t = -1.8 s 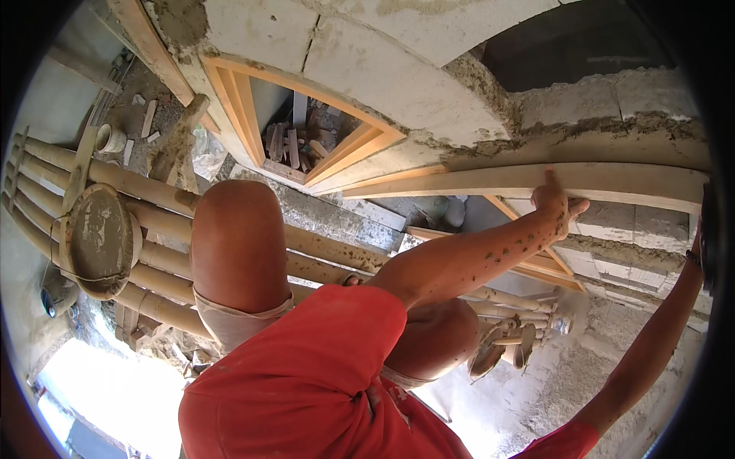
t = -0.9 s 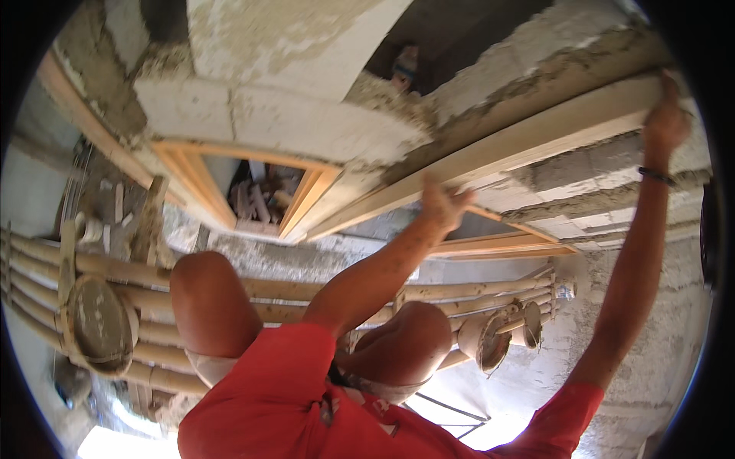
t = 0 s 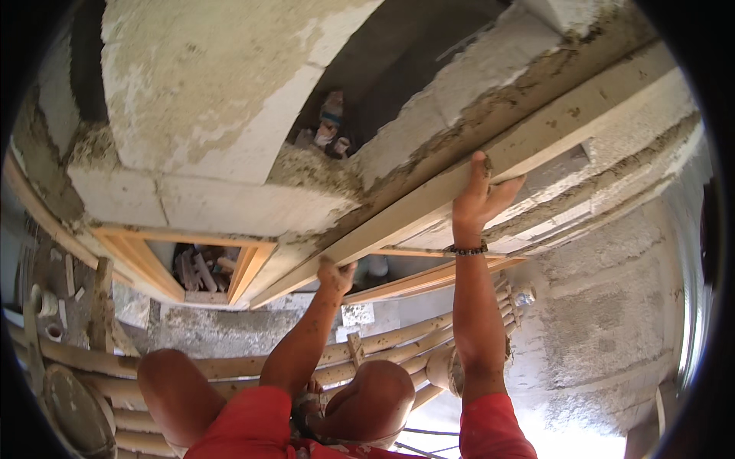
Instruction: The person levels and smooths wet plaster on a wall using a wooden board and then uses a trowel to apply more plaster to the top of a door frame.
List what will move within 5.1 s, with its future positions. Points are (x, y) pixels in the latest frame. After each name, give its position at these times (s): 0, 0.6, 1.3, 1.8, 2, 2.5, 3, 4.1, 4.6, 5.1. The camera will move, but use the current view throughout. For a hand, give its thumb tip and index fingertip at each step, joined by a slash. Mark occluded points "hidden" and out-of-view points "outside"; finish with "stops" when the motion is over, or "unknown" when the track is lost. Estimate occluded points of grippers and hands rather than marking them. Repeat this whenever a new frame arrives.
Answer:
long wooden screed board: (459, 181) (496, 149) (473, 155) (457, 174) (455, 193) (395, 226) (507, 134) (552, 101) (499, 150) (509, 118)
left hand: (331, 244)/(341, 241) (331, 237)/(340, 241) (304, 258)/(311, 255) (317, 255)/(323, 254) (333, 246)/(343, 248) (304, 266)/(316, 271) (323, 247)/(332, 246) (369, 212)/(383, 208) (331, 236)/(344, 232) (302, 255)/(312, 250)
right hand: (480, 151)/(512, 152) (460, 166)/(481, 172) (420, 178)/(458, 184) (443, 171)/(478, 178) (485, 158)/(507, 163) (420, 188)/(447, 194) (469, 164)/(483, 169) (563, 93)/(571, 106) (569, 92)/(576, 101) (482, 135)/(503, 143)

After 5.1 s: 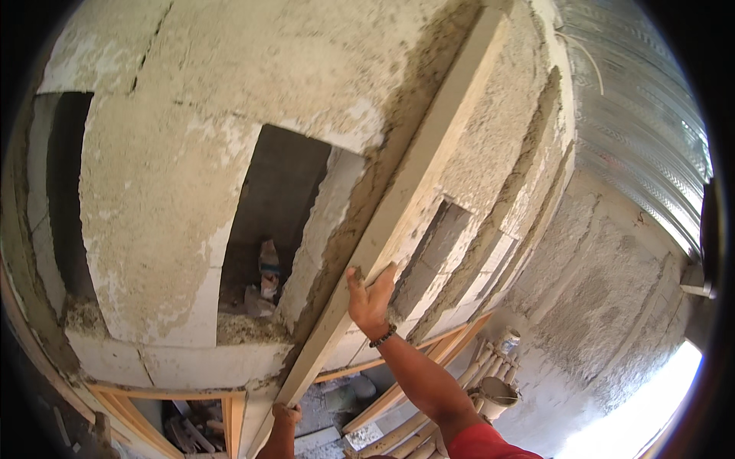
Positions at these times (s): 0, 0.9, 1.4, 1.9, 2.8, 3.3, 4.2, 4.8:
long wooden screed board: (393, 224) (364, 284) (356, 345) (417, 198) (428, 189) (412, 188) (413, 173) (417, 177)
left hand: (277, 402)/(284, 395) (314, 357)/(320, 357) (302, 387)/(318, 383) (282, 398)/(290, 390) (285, 386)/(304, 376) (287, 386)/(296, 380) (291, 384)/(301, 379) (290, 379)/(305, 371)
right hand: (350, 267)/(375, 260) (422, 141)/(446, 133) (457, 167)/(479, 166) (398, 217)/(416, 217) (454, 108)/(462, 114) (431, 126)/(443, 134) (428, 126)/(443, 136) (440, 106)/(454, 115)

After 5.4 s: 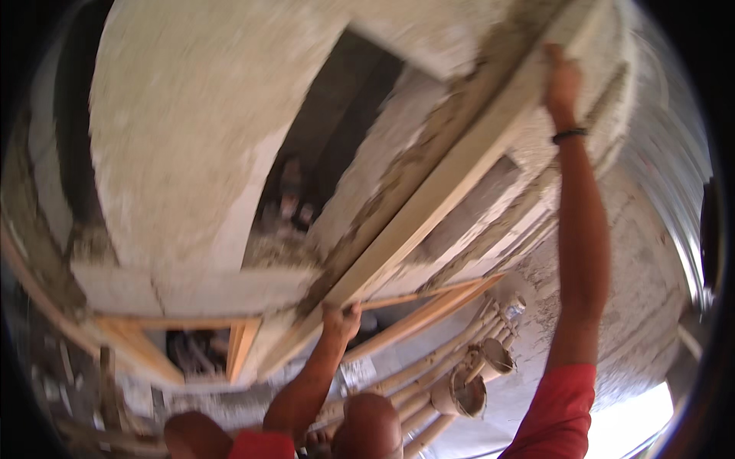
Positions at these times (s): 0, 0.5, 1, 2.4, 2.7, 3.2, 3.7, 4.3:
long wooden screed board: (448, 186) (366, 279) (388, 253) (388, 257) (394, 259) (364, 230) (414, 198) (380, 182)
left hand: (335, 288)/(343, 286) (329, 294)/(357, 288) (303, 318)/(316, 315) (301, 326)/(306, 324) (293, 330)/(297, 326) (285, 325)/(291, 320) (313, 303)/(321, 298) (298, 309)/(304, 303)

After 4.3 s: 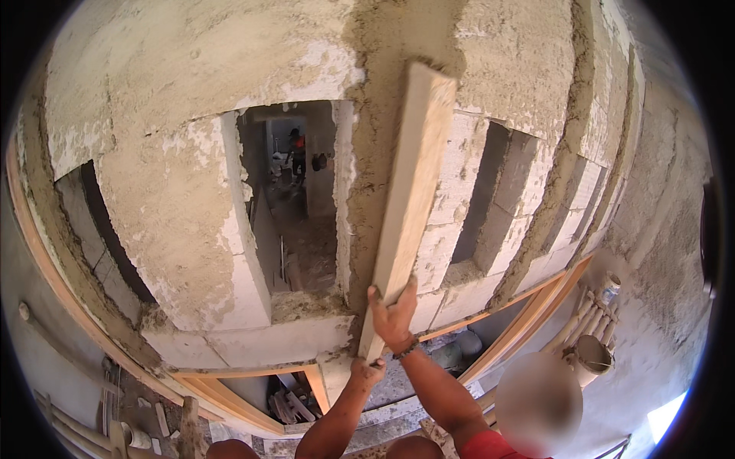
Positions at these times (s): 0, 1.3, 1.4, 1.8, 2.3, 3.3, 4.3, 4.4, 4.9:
long wooden screed board: (404, 212) (443, 201) (448, 211) (414, 280) (410, 294) (414, 243) (411, 302) (409, 305) (389, 269)
left hand: (364, 353)/(369, 346) (381, 337)/(392, 333) (383, 334)/(395, 329) (364, 351)/(377, 345) (365, 356)/(375, 356) (353, 357)/(363, 352) (369, 354)/(375, 352) (364, 358)/(371, 356) (357, 366)/(369, 361)
right hand: (370, 288)/(404, 271) (406, 247)/(437, 234) (412, 238)/(444, 225) (386, 271)/(433, 258) (383, 293)/(425, 280) (366, 302)/(398, 287) (388, 291)/(430, 278) (377, 305)/(425, 294) (357, 357)/(379, 343)

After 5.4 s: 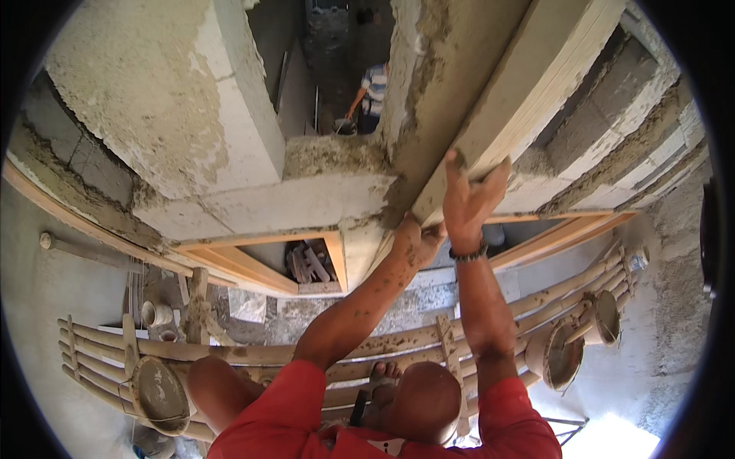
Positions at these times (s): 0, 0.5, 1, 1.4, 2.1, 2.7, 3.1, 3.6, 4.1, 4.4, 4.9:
long wooden screed board: (482, 143) (452, 167) (472, 175) (458, 172) (433, 130) (450, 182) (418, 140) (444, 162) (474, 174) (445, 162) (442, 194)
left hand: (410, 208)/(427, 202) (391, 225)/(389, 232) (534, 142)/(568, 130) (522, 116)/(514, 112) (463, 148)/(471, 150) (498, 146)/(494, 139) (443, 180)/(448, 176) (442, 171)/(441, 174) (494, 140)/(487, 144) (440, 183)/(429, 184) (447, 142)/(461, 149)
right hand: (446, 157)/(480, 152) (437, 152)/(471, 153) (427, 160)/(461, 156) (422, 198)/(462, 180) (382, 240)/(405, 234) (397, 231)/(418, 229) (379, 245)/(396, 240) (384, 242)/(402, 241) (399, 238)/(419, 236) (383, 246)/(401, 244) (385, 250)/(404, 239)

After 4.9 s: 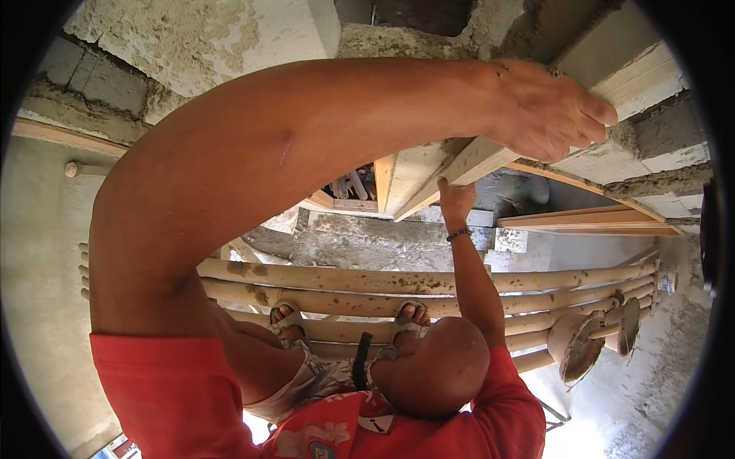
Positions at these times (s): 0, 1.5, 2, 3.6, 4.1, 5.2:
long wooden screed board: (523, 132) hidden outside (563, 105) (567, 95) (637, 97)
right hand: (439, 178)/(461, 171) (484, 133)/(517, 135) (440, 147)/(467, 147) (479, 137)/(517, 136) (480, 133)/(523, 140) (577, 64)/(651, 108)

